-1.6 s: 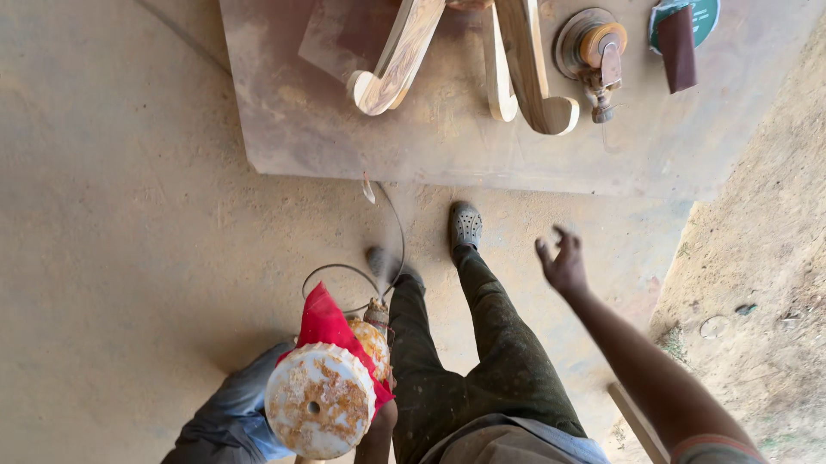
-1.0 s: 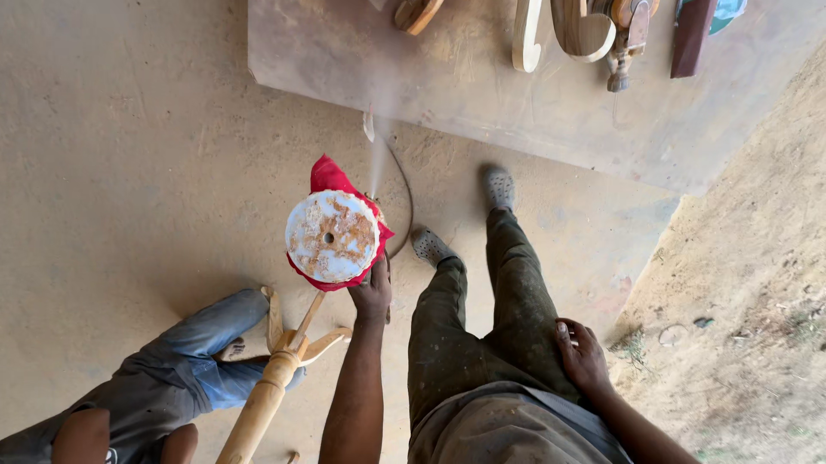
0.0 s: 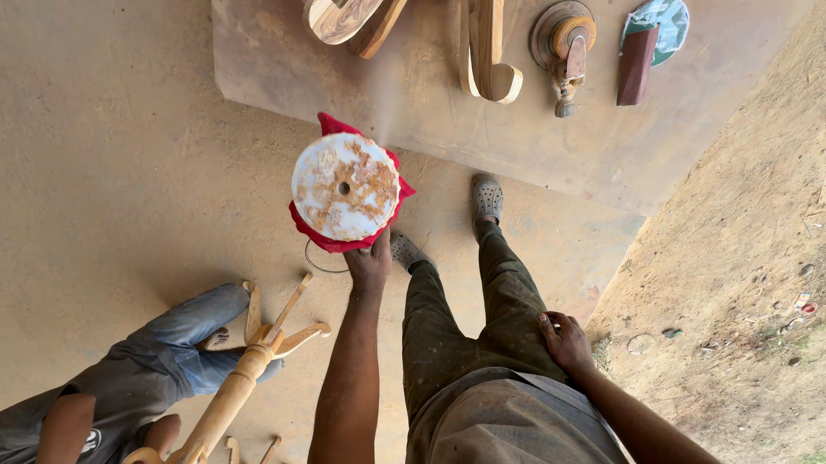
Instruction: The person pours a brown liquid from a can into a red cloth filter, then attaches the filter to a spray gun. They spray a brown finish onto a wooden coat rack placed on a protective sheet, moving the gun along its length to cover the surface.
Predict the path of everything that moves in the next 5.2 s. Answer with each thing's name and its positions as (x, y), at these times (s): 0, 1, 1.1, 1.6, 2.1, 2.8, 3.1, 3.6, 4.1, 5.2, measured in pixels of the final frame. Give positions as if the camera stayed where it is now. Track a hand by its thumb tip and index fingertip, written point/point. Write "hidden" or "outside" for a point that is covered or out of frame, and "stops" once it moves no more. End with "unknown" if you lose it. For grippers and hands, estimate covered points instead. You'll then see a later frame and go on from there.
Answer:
spray gun with white cup and red cloth: (350, 189) (327, 167) (318, 196) (323, 31) (333, 51) (324, 152) (325, 136) (352, 145) (399, 169) (547, 152)
left hand: (383, 222)/(377, 210) (379, 229)/(381, 221) (371, 261)/(376, 253) (375, 126)/(381, 122) (398, 140)/(397, 133) (395, 198)/(397, 201) (383, 196)/(383, 195) (394, 199)/(394, 201) (409, 232)/(410, 221) (534, 192)/(516, 179)
right hand: (542, 317)/(546, 315) (545, 311)/(552, 311) (544, 310)/(550, 309) (542, 305)/(549, 306) (547, 288)/(551, 288) (541, 278)/(546, 279) (542, 289)/(549, 290) (559, 300)/(566, 303) (567, 307)/(575, 310) (674, 278)/(672, 277)

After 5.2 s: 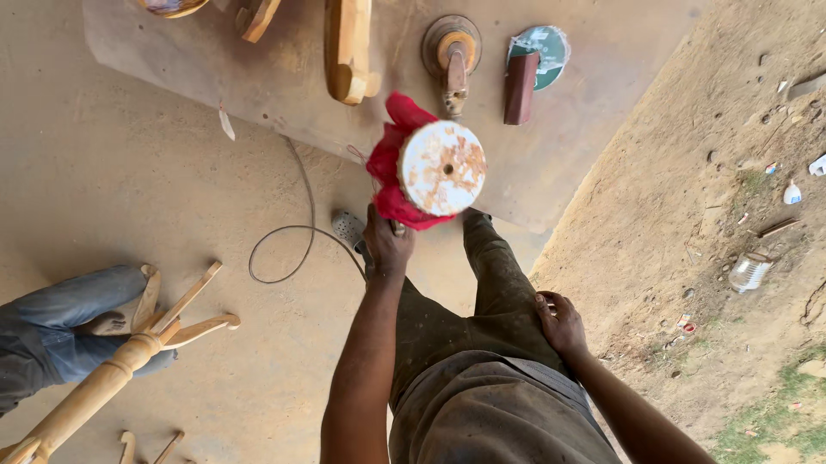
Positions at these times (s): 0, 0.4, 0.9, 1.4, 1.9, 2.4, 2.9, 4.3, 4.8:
spray gun with white cup and red cloth: (421, 170) (437, 93) (452, 112) (353, 201) (149, 118) outside outside outside outside
left hand: (407, 206)/(390, 193) (415, 150)/(394, 139) (423, 169)/(402, 160) (358, 243)/(351, 240) (191, 186)/(192, 179) (118, 70)/(128, 80) outside/(48, 7) outside outside
right hand: (537, 299)/(541, 297) (556, 298)/(556, 297) (554, 289)/(552, 288) (529, 271)/(534, 271) (453, 259)/(465, 257) (392, 239)/(404, 248) (290, 246)/(305, 253) outside outside

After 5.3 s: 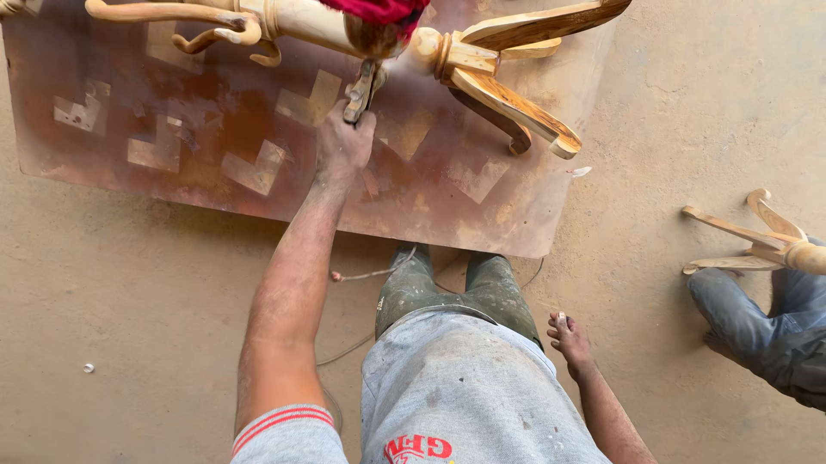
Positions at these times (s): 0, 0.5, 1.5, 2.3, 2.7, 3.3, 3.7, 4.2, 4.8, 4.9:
spray gun with white cup and red cloth: (377, 35) (352, 49) (401, 32) (498, 40) (436, 23) (519, 27) (517, 13) (492, 69) (414, 78) (400, 74)
left hand: (366, 113)/(362, 120) (351, 135)/(346, 142) (394, 82)/(389, 95) (486, 84)/(481, 92) (432, 67)/(427, 82) (528, 44)/(521, 59) (528, 23)/(520, 44) (463, 157)/(459, 170) (421, 165)/(421, 169) (409, 159)/(409, 163)
right hand: (560, 309)/(551, 312) (568, 305)/(558, 308) (571, 313)/(561, 315) (572, 325)/(562, 327) (566, 326)/(555, 328) (571, 338)/(559, 340) (569, 335)/(558, 336) (561, 332)/(551, 334) stops

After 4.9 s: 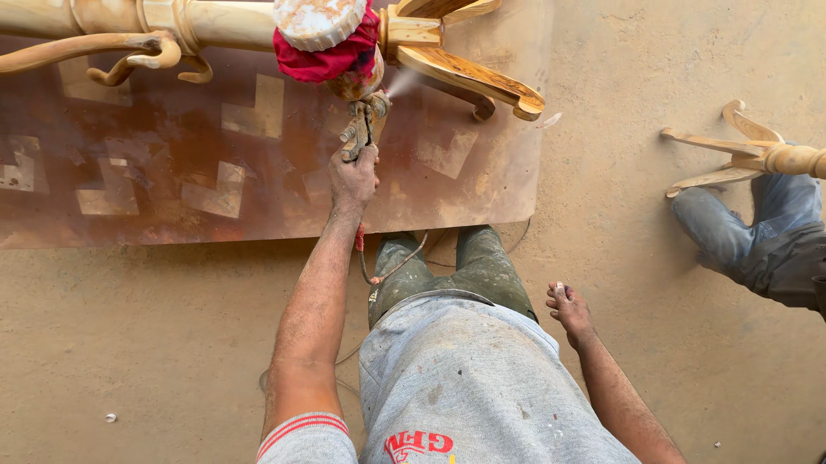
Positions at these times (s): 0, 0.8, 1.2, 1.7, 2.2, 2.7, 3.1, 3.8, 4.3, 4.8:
spray gun with white cup and red cloth: (341, 58) (171, 79) (106, 65) (240, 71) (226, 69) outside (175, 45) outside (23, 12) outside
left hand: (371, 147)/(373, 151) (246, 145)/(254, 153) (197, 132)/(202, 134) (266, 151)/(239, 153) (258, 150)/(240, 148) (96, 169)/(94, 170) (224, 134)/(213, 136) (209, 61)/(189, 67) (52, 35)/(61, 42) (3, 9)/(14, 16)
right hand: (556, 280)/(548, 284) (545, 262)/(540, 266) (539, 236)/(532, 240) (524, 239)/(519, 245) (530, 207)/(526, 213) (518, 224)/(514, 230) (514, 224)/(510, 228) (525, 230)/(520, 237) (512, 231)/(509, 238) (500, 228)/(497, 235)

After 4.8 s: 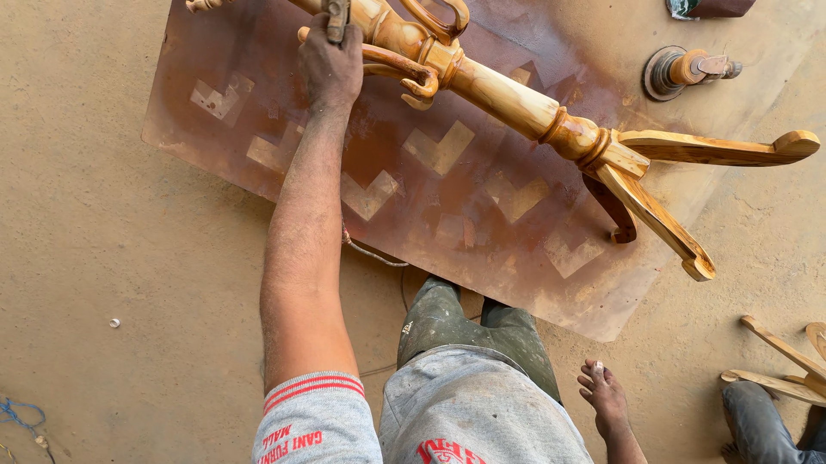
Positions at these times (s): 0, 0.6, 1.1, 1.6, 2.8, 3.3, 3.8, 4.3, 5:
spray gun with white cup and red cloth: (337, 15) (432, 35) (342, 48) (369, 110) (433, 134) (310, 91) (298, 59) (295, 47) (257, 13)
left hand: (347, 24)/(344, 28) (415, 109)/(412, 115) (353, 112)/(349, 117) (388, 186)/(383, 184) (417, 205)/(405, 194) (333, 166)/(334, 166) (296, 120)/(297, 120) (289, 109)/(289, 115) (279, 97)/(285, 108)
right hand: (597, 358)/(585, 359) (589, 372)/(577, 371) (594, 354)/(582, 354) (598, 349)/(587, 349) (596, 341)/(586, 341) (575, 349)/(566, 350) (529, 341)/(523, 341) (522, 336)/(515, 339) (511, 310)/(506, 312)

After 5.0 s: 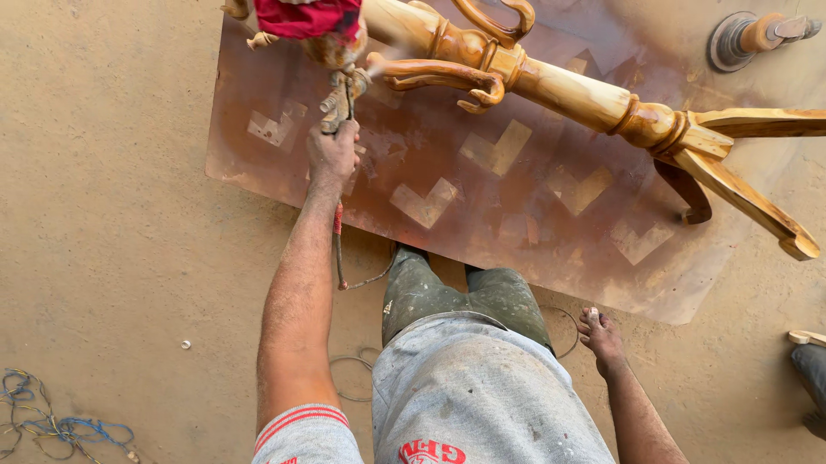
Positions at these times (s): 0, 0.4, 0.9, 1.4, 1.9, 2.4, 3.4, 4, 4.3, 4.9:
spray gun with white cup and red cloth: (328, 41) (258, 33) (362, 3) outside outside (237, 27) (208, 12) (185, 1) (199, 3) outside
left hand: (352, 120)/(356, 130) (286, 102)/(283, 100) (347, 79)/(347, 81) (316, 35)/(315, 48) (277, 53)/(275, 59) (266, 108)/(264, 114) (226, 56)/(225, 56) (207, 56)/(206, 60) (212, 40)/(216, 46) (157, 18)/(164, 27)
right hand: (589, 303)/(580, 304) (554, 302)/(547, 305) (533, 299)/(528, 300) (538, 315)/(531, 315) (544, 305)/(536, 306) (545, 298)/(539, 300) (526, 294)/(522, 297) (514, 288)/(509, 290) (515, 290)/(511, 294) (519, 296)/(514, 299)

